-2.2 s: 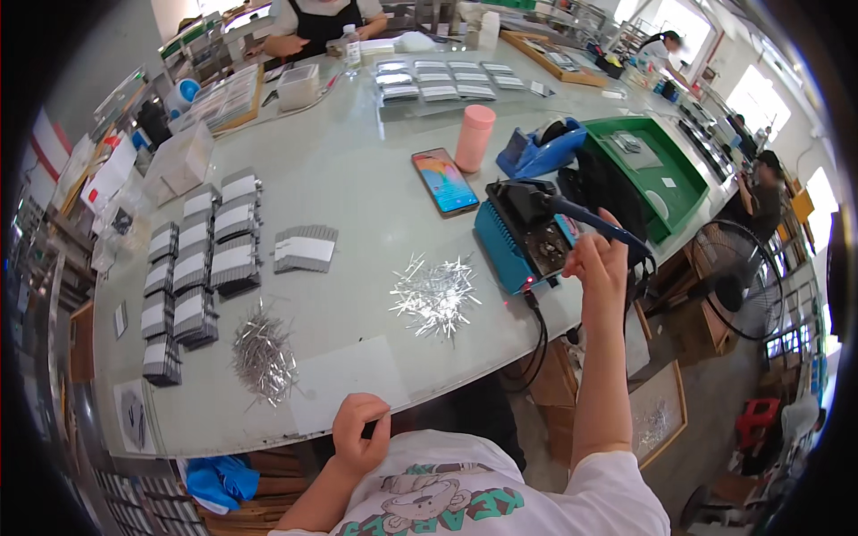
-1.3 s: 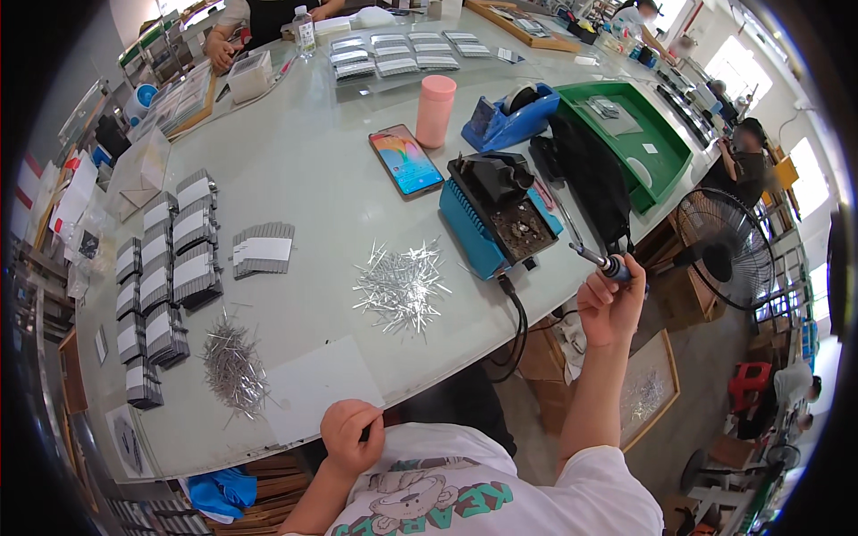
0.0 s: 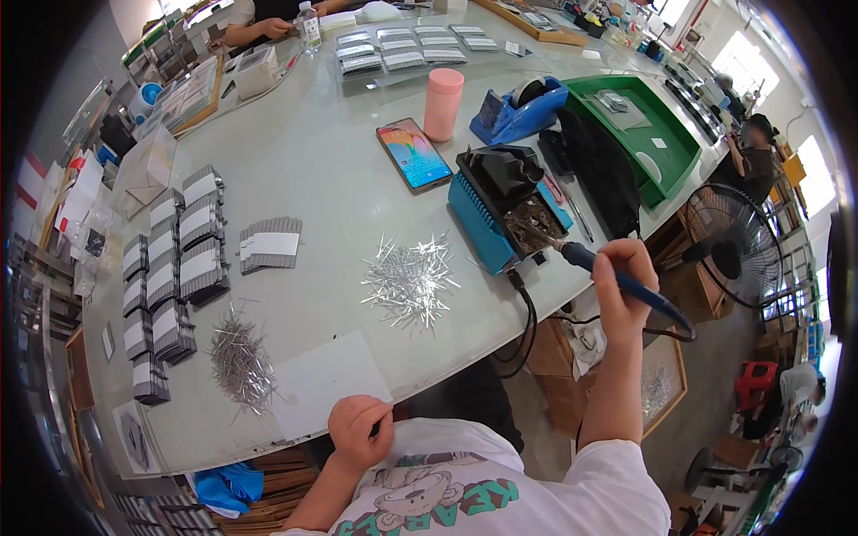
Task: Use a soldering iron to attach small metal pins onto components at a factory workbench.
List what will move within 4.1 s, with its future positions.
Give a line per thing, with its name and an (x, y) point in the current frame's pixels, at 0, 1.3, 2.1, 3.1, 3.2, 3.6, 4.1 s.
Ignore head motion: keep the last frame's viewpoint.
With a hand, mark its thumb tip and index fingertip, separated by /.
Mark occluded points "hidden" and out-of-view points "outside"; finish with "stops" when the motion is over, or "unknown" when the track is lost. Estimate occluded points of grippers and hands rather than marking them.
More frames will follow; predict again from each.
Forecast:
blue-handled soldering iron: (599, 267) (622, 278) (557, 256) (568, 254) (569, 253) (613, 263) (595, 268)
left hand: (386, 409)/(386, 407) (499, 259)/(505, 243) (486, 217)/(476, 215) (494, 224)/(482, 221) (494, 223)/(484, 223) (496, 212)/(495, 210) (495, 267)/(512, 251)
right hand: (599, 256)/(603, 256) (609, 282)/(618, 265) (520, 267)/(557, 245) (527, 268)/(563, 245) (527, 267)/(563, 245) (596, 280)/(609, 257) (595, 260)/(591, 246)

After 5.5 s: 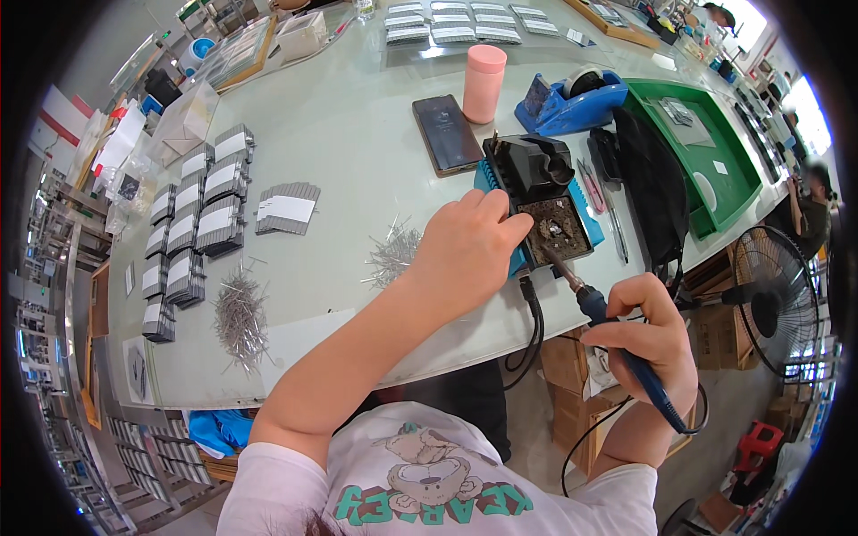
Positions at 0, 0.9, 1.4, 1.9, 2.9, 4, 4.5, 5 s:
blue-handled soldering iron: (606, 326) (627, 285) (675, 283) (671, 286) (619, 291) (617, 295) (618, 297) (660, 293)
right hand: (615, 347)/(598, 323) (631, 282)/(630, 269) (693, 283)/(682, 269) (683, 268)/(674, 276) (621, 280)/(621, 274) (610, 285)/(612, 277) (613, 284)/(614, 275) (678, 281)/(667, 280)

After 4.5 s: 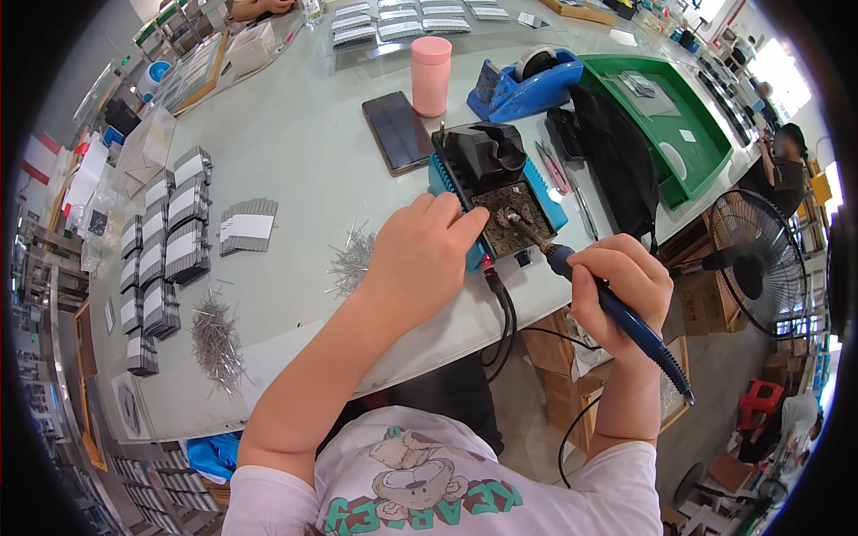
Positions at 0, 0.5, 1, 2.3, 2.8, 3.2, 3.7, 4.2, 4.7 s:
blue-handled soldering iron: (586, 280) (632, 271) (599, 284) (580, 338) (293, 201) (254, 194) (256, 192) (292, 307) (415, 311)
gray striped component with white band: hidden hidden hidden hidden hidden (249, 223) (253, 222) (288, 333) (297, 330)
left hand: (450, 242)/(477, 216) (451, 243)/(478, 216) (397, 304)/(438, 273) (293, 411)/(295, 403) (262, 371)/(241, 391) (249, 372)/(242, 395) (245, 374)/(239, 396) (240, 377)/(232, 399) (320, 381)/(308, 357)
right hand: (579, 267)/(579, 258) (650, 256)/(638, 256) (614, 266)/(602, 280) (551, 383)/(586, 312) (291, 250)/(270, 196) (265, 251)/(243, 188) (270, 244)/(243, 190) (322, 360)/(272, 313) (400, 342)/(399, 316)

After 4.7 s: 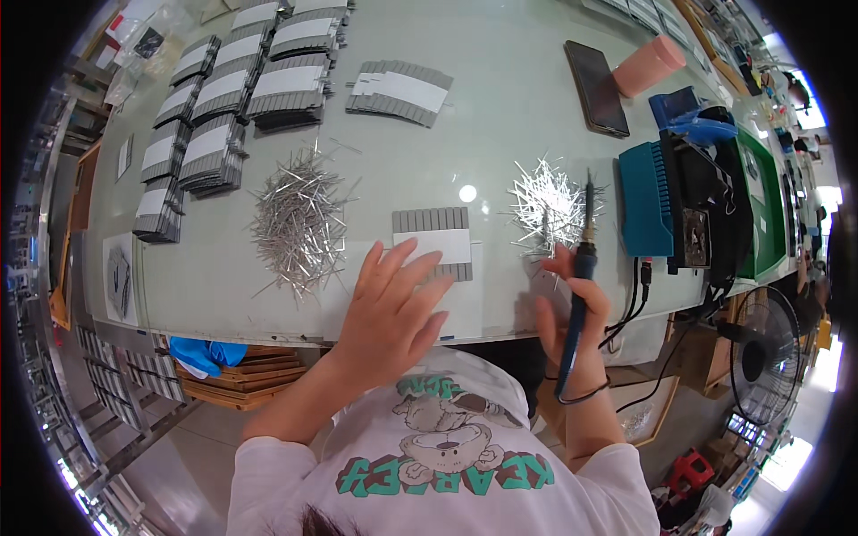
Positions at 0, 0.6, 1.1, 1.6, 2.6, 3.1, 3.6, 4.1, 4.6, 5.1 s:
blue-handled soldering iron: (583, 275) (536, 259) (535, 263) (532, 262) (573, 318) (559, 312) (560, 312) (596, 300) (566, 307) (565, 306)
left hand: (434, 312)/(444, 284) (467, 323)/(468, 276) (452, 296)/(462, 231) (449, 298)/(462, 236) (454, 293)/(463, 231) (457, 294)/(462, 232) (457, 294)/(463, 233) (453, 288)/(463, 231) (453, 287)/(461, 231) (445, 275)/(455, 225)
right hand: (542, 296)/(572, 275) (509, 294)/(517, 266) (501, 297)/(511, 260) (499, 299)/(508, 262) (587, 336)/(586, 303) (563, 321)/(567, 296) (567, 323)/(567, 296) (604, 293)/(601, 279) (561, 303)/(571, 290) (560, 303)/(569, 290)

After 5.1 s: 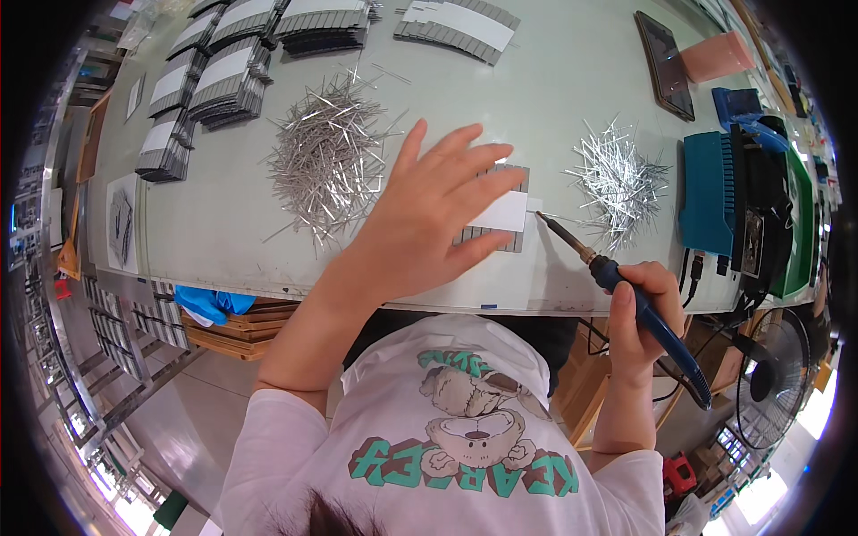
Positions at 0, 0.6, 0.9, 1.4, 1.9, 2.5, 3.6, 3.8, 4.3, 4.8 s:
blue-handled soldering iron: (619, 288) (607, 261) (602, 259) (562, 281) (547, 269) (540, 260) (572, 250) (671, 225) (664, 262) (658, 251)
gray striped component with white band: (488, 209) (485, 205) (485, 205) (485, 205) (485, 205) (485, 205) (485, 205) (485, 205) (484, 207) (476, 256)
thin metal pin: (548, 214) (548, 214) (548, 214) (548, 214) (548, 214) (548, 214) (548, 214) (548, 214) (550, 219) (545, 260)
left hand: (494, 232)/(514, 176) (375, 254)/(374, 224) (374, 260)/(380, 232) (430, 271)/(416, 210) (423, 258)/(422, 202) (418, 260)/(426, 203) (354, 233)/(373, 214) (370, 234)/(385, 213) (488, 258)/(499, 175) (489, 309)/(504, 225)
right hand: (614, 283)/(625, 271) (610, 301)/(623, 248) (606, 298)/(617, 246) (553, 318)/(574, 266) (539, 279)/(553, 246) (529, 260)/(545, 235) (578, 257)/(581, 222) (698, 267)/(679, 215) (663, 294)/(672, 250) (663, 283)/(668, 242)

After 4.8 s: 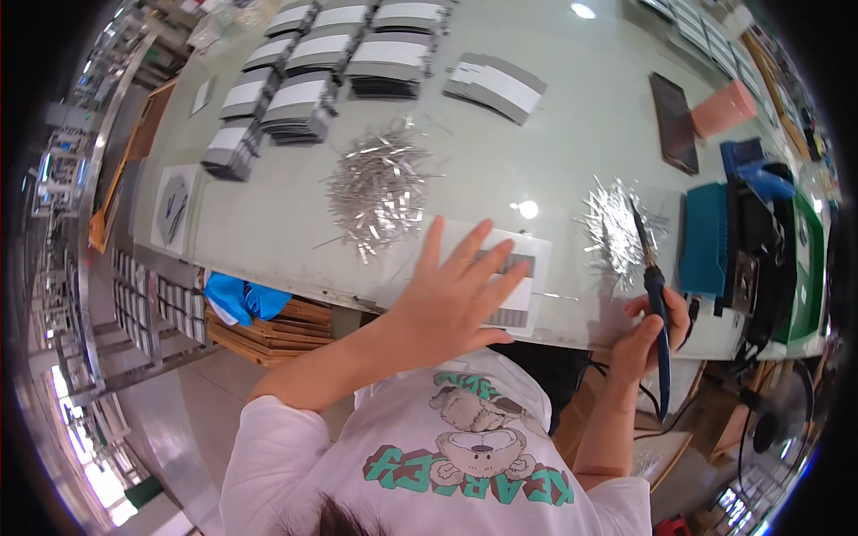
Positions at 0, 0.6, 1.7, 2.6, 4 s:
blue-handled soldering iron: (656, 295) (664, 294) (668, 298) (659, 301) (613, 240)
gray striped component with white band: (496, 288) (509, 316) (293, 211) (285, 213) (285, 213)
left hand: (502, 338)/(522, 263) (514, 353)/(548, 292) (318, 239)/(297, 170) (446, 213)/(428, 142) (519, 146)/(527, 94)
right hand: (657, 322)/(666, 287) (667, 312)/(672, 284) (673, 311)/(676, 285) (665, 318)/(670, 287) (593, 260)/(603, 233)

